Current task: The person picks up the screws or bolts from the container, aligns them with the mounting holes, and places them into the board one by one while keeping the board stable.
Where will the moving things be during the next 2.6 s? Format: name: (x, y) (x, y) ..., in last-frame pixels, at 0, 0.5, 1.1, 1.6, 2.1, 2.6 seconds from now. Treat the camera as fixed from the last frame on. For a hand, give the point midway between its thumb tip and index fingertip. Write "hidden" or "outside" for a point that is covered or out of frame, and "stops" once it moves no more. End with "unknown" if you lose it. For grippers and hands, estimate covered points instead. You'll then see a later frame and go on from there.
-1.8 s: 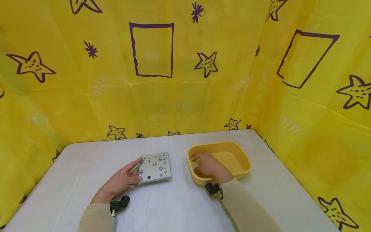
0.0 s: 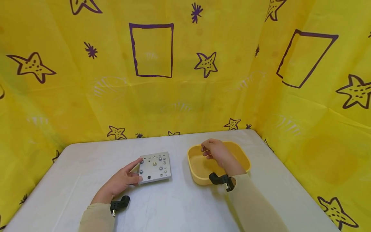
small metal screw: (202, 148) (178, 137) (154, 157) (150, 158) stops
right hand: (200, 146) (175, 140) (153, 154) (149, 156) (147, 157) (149, 155)

